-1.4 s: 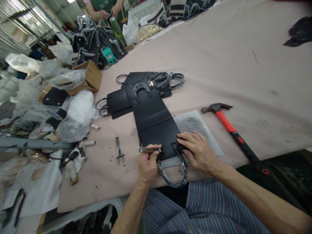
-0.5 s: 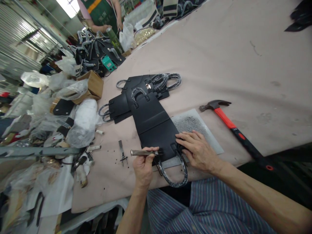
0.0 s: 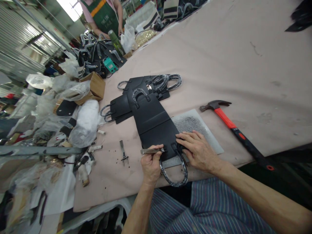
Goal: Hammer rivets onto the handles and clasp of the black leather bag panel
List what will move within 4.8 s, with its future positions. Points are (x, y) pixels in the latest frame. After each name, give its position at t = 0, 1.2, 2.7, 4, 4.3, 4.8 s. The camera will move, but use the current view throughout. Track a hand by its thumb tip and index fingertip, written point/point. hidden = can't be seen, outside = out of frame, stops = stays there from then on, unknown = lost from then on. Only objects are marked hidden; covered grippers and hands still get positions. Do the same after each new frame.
red and black claw hammer: (234, 129) (234, 129) (213, 177) (237, 131) stops
flat steel pronged punch: (152, 151) (158, 152) (158, 157) (149, 146) (128, 141) (128, 149)
left hand: (159, 150)/(160, 148) (164, 150)/(166, 148) (166, 151)/(168, 150) (158, 145)/(159, 144) (136, 140)/(138, 140) (133, 153)/(136, 153)
right hand: (185, 148)/(176, 141) (186, 150)/(177, 141) (220, 188)/(238, 191) (183, 147)/(173, 140) stops

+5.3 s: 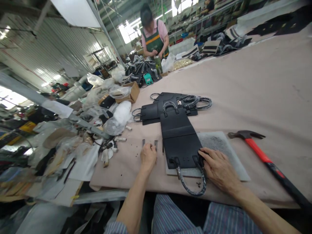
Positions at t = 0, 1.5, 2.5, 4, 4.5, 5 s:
red and black claw hammer: (268, 162) (268, 162) (268, 162) (245, 151) (219, 170) (238, 165)
thin dark metal punch rod: (163, 148) (178, 147) (176, 150) (183, 153) stops
left hand: (154, 147)/(154, 147) (183, 149)/(178, 146) (179, 149)/(179, 150) (184, 156)/(187, 157) stops
right hand: (205, 160)/(198, 152) (205, 159)/(197, 151) (204, 158)/(198, 151) (233, 157)/(239, 165) (218, 168)/(231, 177) (228, 165)/(239, 176)

